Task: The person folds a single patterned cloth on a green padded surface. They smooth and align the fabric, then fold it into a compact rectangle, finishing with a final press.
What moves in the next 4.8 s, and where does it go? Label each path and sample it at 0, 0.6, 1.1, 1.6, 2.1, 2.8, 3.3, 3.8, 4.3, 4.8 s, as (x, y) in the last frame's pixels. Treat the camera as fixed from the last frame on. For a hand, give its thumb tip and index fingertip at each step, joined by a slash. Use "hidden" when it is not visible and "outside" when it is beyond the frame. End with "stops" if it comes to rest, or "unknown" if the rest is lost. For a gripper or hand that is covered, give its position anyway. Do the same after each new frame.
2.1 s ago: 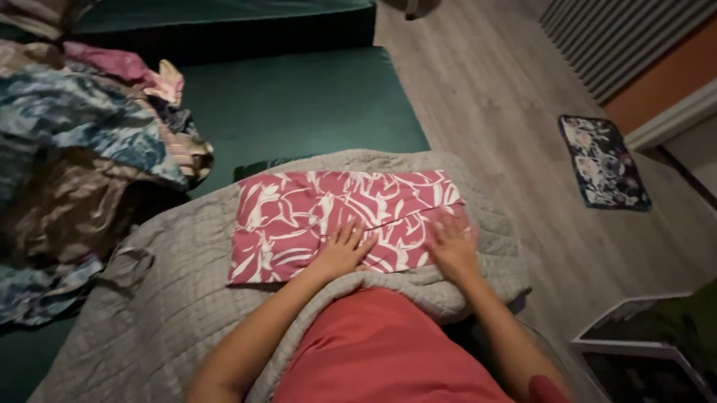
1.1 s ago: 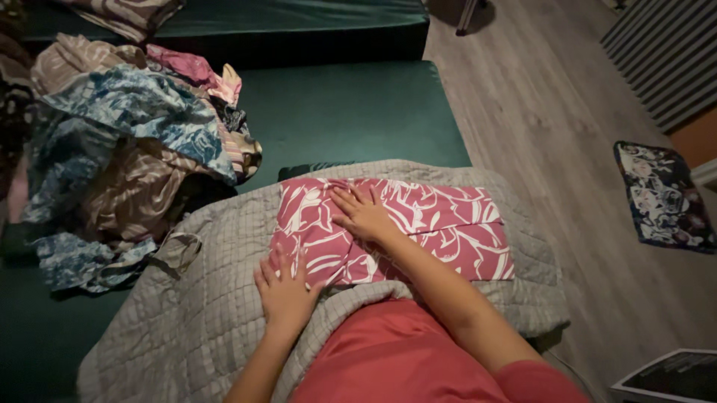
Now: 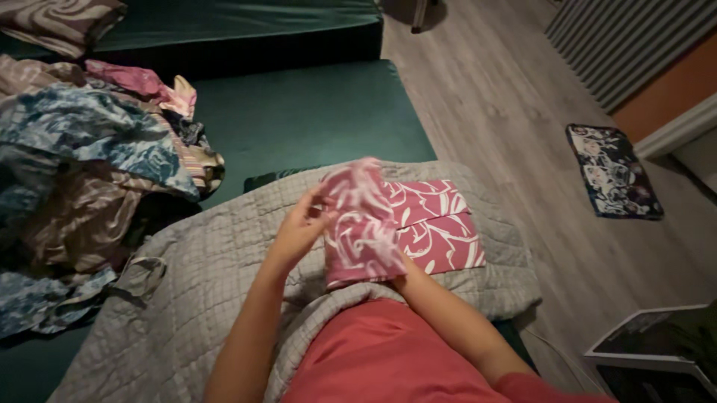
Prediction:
pink cloth with white leaf pattern: (387, 227) (397, 227) (392, 228) (319, 222) (321, 224) (326, 219) stops
left hand: (325, 218)/(320, 195) (351, 223)/(326, 221) (349, 213)/(332, 210) (277, 240)/(251, 223) (289, 252)/(265, 227) (294, 167)/(284, 169) (310, 245)/(279, 214) (316, 281)/(265, 250) (318, 282)/(265, 252) (313, 292)/(265, 246)
right hand: (356, 211)/(331, 214) (379, 227)/(367, 223) (443, 206)/(453, 194) (373, 204)/(384, 180) (377, 227)/(384, 220) (343, 255)/(349, 246) (320, 228)/(321, 209) (287, 231)/(283, 212) (269, 216)/(266, 192) (335, 269)/(325, 225)

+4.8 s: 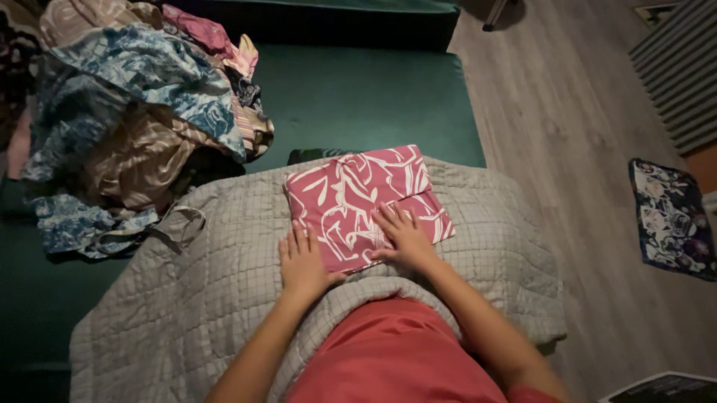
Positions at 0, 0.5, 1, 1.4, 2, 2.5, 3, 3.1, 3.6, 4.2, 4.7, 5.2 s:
left hand: (344, 278)/(307, 223) (348, 156)/(342, 155) (351, 175)/(346, 166) (347, 177)/(339, 158) (307, 212)/(287, 187) (335, 275)/(295, 228) (336, 281)/(293, 233) (335, 281)/(293, 233) (332, 282)/(294, 231) (330, 282)/(293, 232) (338, 283)/(293, 230) (336, 280)/(292, 229)
right hand: (371, 261)/(369, 215) (354, 240)/(356, 207) (355, 245)/(357, 210) (357, 244)/(357, 212) (357, 245)/(358, 213) (368, 253)/(375, 208) (320, 240)/(310, 209) (326, 226)/(317, 197) (303, 228)/(300, 201) (318, 261)/(305, 231) (369, 236)/(369, 205) (366, 193)/(369, 169)

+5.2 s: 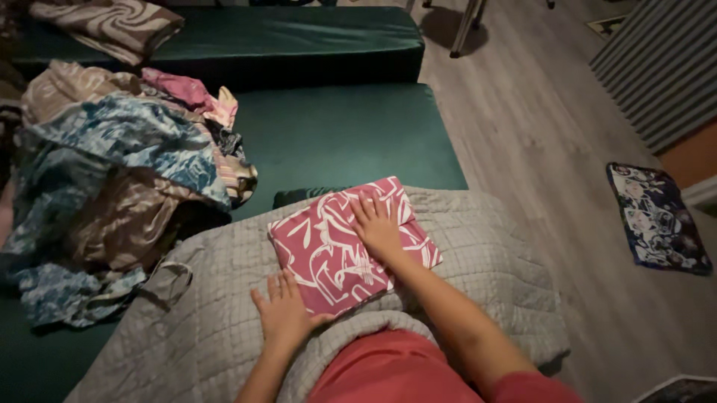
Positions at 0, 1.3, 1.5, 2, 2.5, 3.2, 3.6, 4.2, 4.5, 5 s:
pink cloth with white leaf pattern: (352, 245) (351, 244) (352, 244) (354, 243) (353, 247) (323, 261) (349, 238) (354, 246) (351, 253) (354, 247)
left hand: (332, 318)/(283, 271) (361, 236)/(341, 208) (360, 238)/(343, 208) (363, 255)/(341, 224) (359, 289)/(337, 246) (305, 295)/(288, 268) (329, 247)/(307, 212) (302, 246)/(295, 244) (302, 239)/(293, 237) (302, 216)/(301, 220)
right hand: (354, 225)/(354, 201) (387, 195)/(395, 178) (361, 225)/(360, 204) (394, 212)/(407, 194) (404, 222)/(398, 192) (331, 218)/(334, 200) (372, 211)/(374, 200) (415, 227)/(417, 224) (395, 224)/(403, 223) (405, 219)/(411, 219)

